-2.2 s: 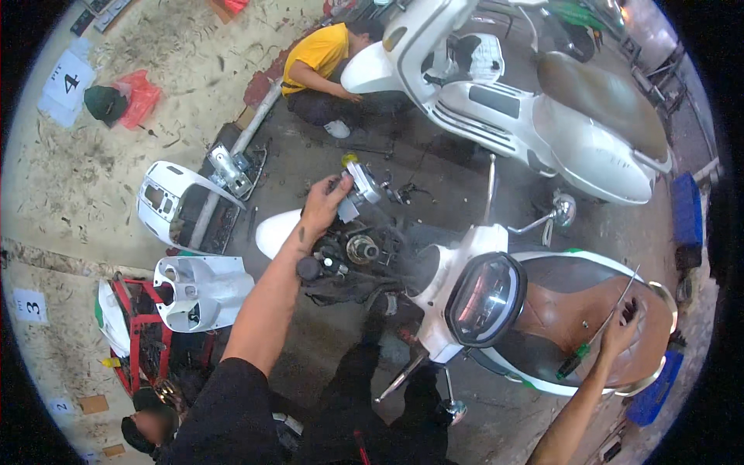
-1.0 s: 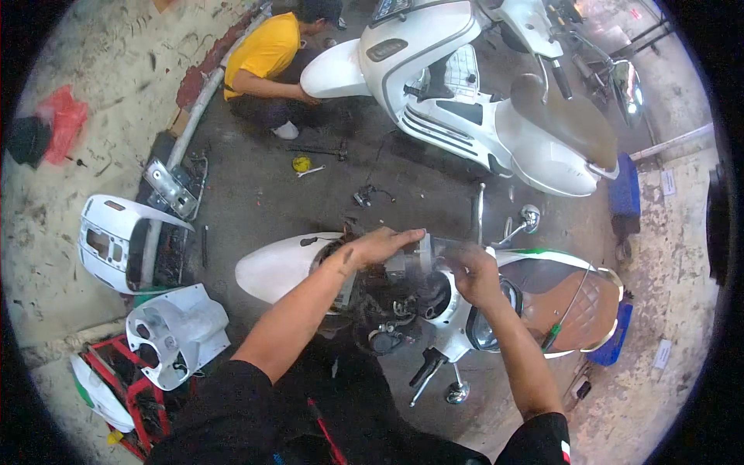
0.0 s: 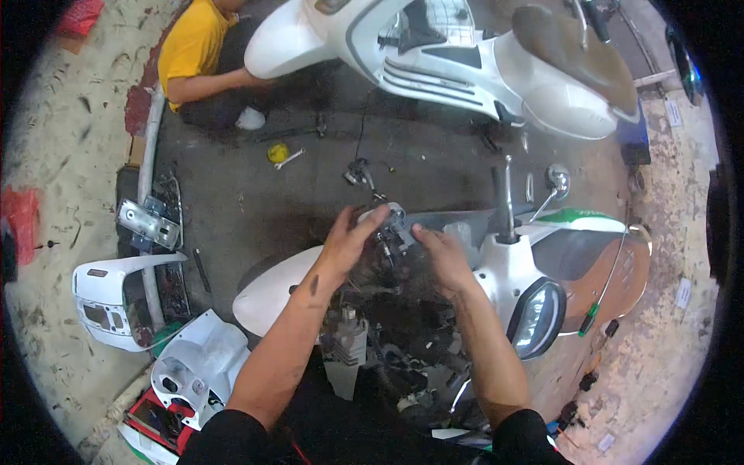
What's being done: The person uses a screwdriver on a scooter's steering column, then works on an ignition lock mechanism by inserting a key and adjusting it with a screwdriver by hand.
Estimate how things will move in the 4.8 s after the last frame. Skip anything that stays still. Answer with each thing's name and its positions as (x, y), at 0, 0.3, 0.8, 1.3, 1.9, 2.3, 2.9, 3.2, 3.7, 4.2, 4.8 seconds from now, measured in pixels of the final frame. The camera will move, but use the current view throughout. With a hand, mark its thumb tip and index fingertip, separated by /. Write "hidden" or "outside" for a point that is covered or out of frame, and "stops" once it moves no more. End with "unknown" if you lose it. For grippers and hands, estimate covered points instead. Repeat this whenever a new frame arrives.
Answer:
silver ignition lock assembly: (392, 230) (389, 237) (373, 243) (383, 240) (357, 225) (369, 220) (379, 221) (373, 225) (362, 259) (371, 240) (359, 236)
left hand: (379, 204)/(362, 207) (374, 213)/(375, 204) (346, 213)/(361, 214) (359, 213)/(378, 219) (372, 222)/(364, 210) (383, 216)/(375, 205) (396, 230)/(378, 202) (395, 236)/(372, 211) (382, 270)/(361, 243) (384, 228)/(366, 224) (353, 229)/(354, 217)
right hand: (417, 223)/(403, 236) (417, 243)/(409, 239) (409, 276)/(415, 254) (430, 271)/(435, 259) (394, 270)/(399, 285) (405, 259)/(399, 275) (410, 255)/(402, 274) (406, 256)/(396, 274) (390, 294)/(398, 298) (391, 275)/(400, 272) (409, 218)/(418, 199)

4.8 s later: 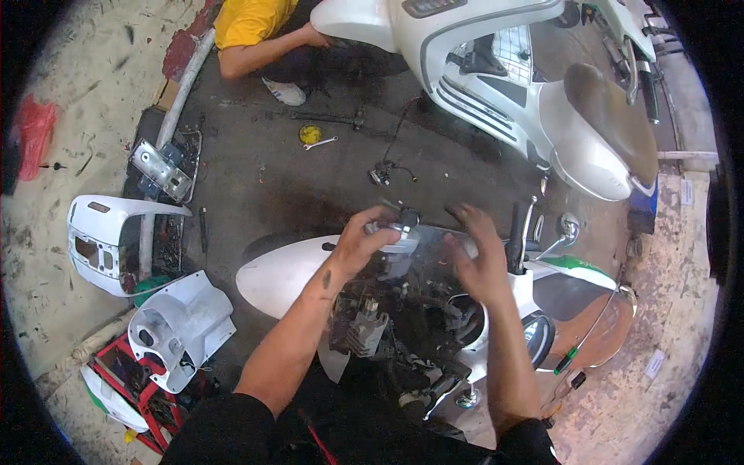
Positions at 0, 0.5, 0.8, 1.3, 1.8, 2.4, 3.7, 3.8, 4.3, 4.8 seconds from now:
silver ignition lock assembly: (398, 235) (411, 230) (409, 227) (406, 230) (408, 240) (429, 232) (404, 244) (406, 241) (409, 237) (403, 254)
ignition keys with black heads: hidden (438, 224) (437, 228) (436, 236) (446, 247) (458, 261) (440, 282) (442, 274) (448, 278) (416, 305)
left hand: (396, 227)/(395, 216) (412, 232)/(410, 209) (409, 227)/(406, 196) (414, 223)/(410, 193) (440, 212)/(422, 211) (440, 195)/(418, 209) (391, 207)/(396, 213) (396, 201)/(394, 204) (390, 225)/(406, 229) (389, 233)/(417, 230)
right hand: (450, 231)/(461, 215) (436, 224)/(445, 225) (432, 226)/(438, 234) (432, 239)/(442, 235) (447, 245)/(450, 243) (452, 255)/(458, 250) (432, 280)/(440, 268) (433, 274)/(442, 261) (440, 271)/(451, 261) (420, 292)/(412, 297)

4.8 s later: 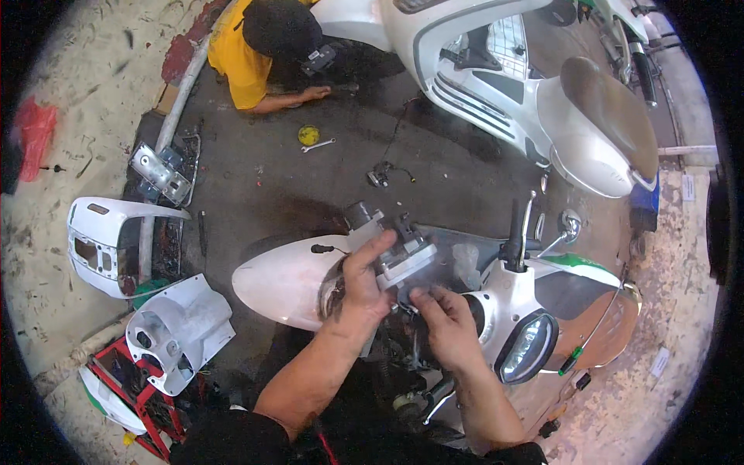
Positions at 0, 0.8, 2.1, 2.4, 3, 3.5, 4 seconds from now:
silver ignition lock assembly: (395, 250) (393, 257) (368, 234) (372, 235) stops
ignition keys with black heads: (409, 302) (404, 307) (407, 279) (392, 278) (388, 283) (390, 286) hidden
left hand: (380, 228)/(410, 226) (388, 245)/(408, 241) (322, 203)/(368, 203) (327, 202)/(374, 200) (337, 199)/(380, 206) (352, 209)/(395, 217) (348, 212)/(379, 213)
right hand: (413, 289)/(406, 295) (403, 292)/(394, 299) (412, 308)/(422, 278) (400, 311)/(410, 275) (388, 311)/(398, 276) (383, 296)/(401, 271) (396, 295)/(399, 269)

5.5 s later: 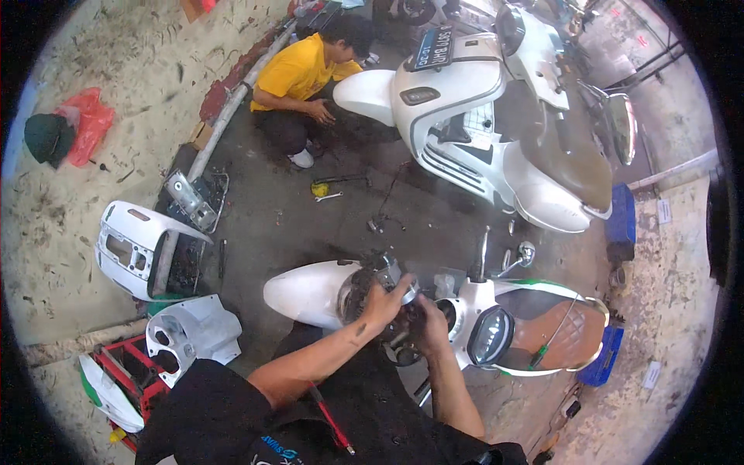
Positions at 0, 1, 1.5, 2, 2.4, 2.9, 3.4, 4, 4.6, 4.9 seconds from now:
silver ignition lock assembly: (399, 284) (402, 309) (400, 287) (396, 293) (403, 299) (399, 283) (390, 273) (402, 251) stops
ignition keys with black heads: hidden hidden hidden hidden hidden hidden hidden (439, 244) (434, 226) (438, 232)
left hand: (408, 275)/(405, 277) (397, 288)/(396, 279) (393, 262)/(390, 271) (391, 269)/(386, 278) (392, 273)/(392, 284) (402, 295)/(403, 287) (394, 284)/(389, 287) (399, 252)/(401, 263) (399, 238)/(400, 242) (400, 243)/(400, 251)
right hand: (421, 295)/(408, 295) (419, 297)/(411, 305) (421, 301)/(411, 305) (418, 305)/(408, 310) (425, 291)/(421, 284) (408, 283)/(417, 274) (415, 273)/(415, 261) (432, 248)/(435, 231) (431, 226)/(428, 209) (434, 234)/(437, 216)

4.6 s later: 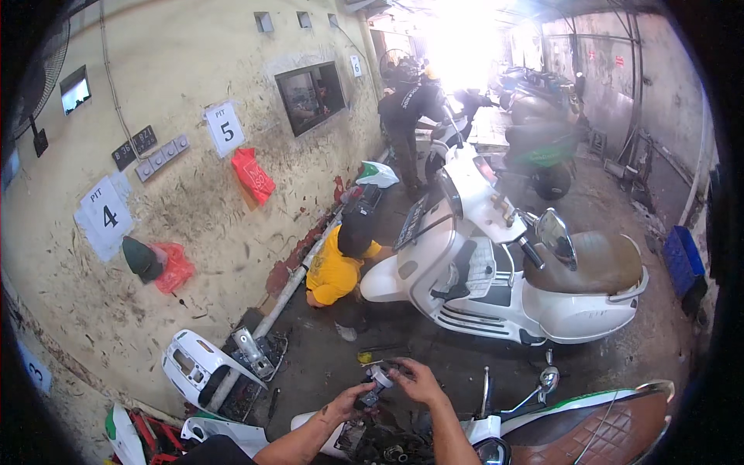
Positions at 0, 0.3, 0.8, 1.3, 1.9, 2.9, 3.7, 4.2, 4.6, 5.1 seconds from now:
silver ignition lock assembly: (375, 384) (382, 389) (370, 377) (356, 375) (371, 387) (392, 400) (386, 405) stops
ignition keys with black heads: (398, 371) (405, 376) (392, 372) (379, 367) (395, 387) hidden (408, 418) (407, 421) (397, 415) (386, 422)
left hand: (371, 380)/(378, 385) (377, 386)/(382, 393) (360, 366)/(371, 373) (346, 369)/(359, 373) (371, 378)/(373, 386) (387, 384)/(395, 388) (392, 400)/(389, 399) (394, 397)/(388, 395) (384, 391)/(383, 389) (376, 388)/(385, 392)
right hand: (391, 370)/(395, 358) (399, 377)/(406, 363) (386, 388)/(388, 356) (379, 371)/(380, 348) (395, 386)/(402, 383) (409, 407)/(408, 412) (401, 416)/(409, 414) (401, 416)/(407, 418) (395, 408)/(400, 414) (381, 425)/(388, 418)

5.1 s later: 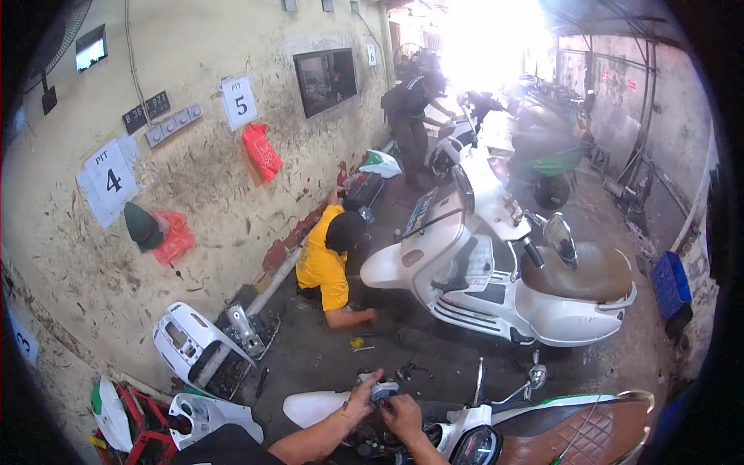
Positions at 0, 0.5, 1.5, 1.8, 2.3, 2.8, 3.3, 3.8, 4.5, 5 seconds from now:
silver ignition lock assembly: (382, 389) (385, 392) (396, 397) (397, 395) (393, 382) (384, 370) (393, 360) (379, 368) (376, 374) (394, 384)
ignition keys with black heads: (386, 403) (390, 408) hidden hidden (400, 400) (396, 392) (392, 385) (389, 378) hidden hidden
left hand: (378, 370)/(385, 374) (385, 378)/(390, 380) (396, 381)/(396, 381) (396, 378)/(397, 378) (387, 364)/(398, 366) (378, 352)/(390, 356) (390, 347)/(395, 353) (370, 355)/(385, 354) (370, 359)/(378, 362) (393, 372)/(394, 378)
right hand: (382, 407)/(389, 400) (382, 414)/(391, 401) (396, 419)/(404, 412) (394, 413)/(400, 408) (391, 401)/(405, 384) (386, 382)/(393, 369) (399, 368)/(405, 375) (386, 378)/(402, 360) (374, 379)/(385, 370) (398, 392)/(406, 394)

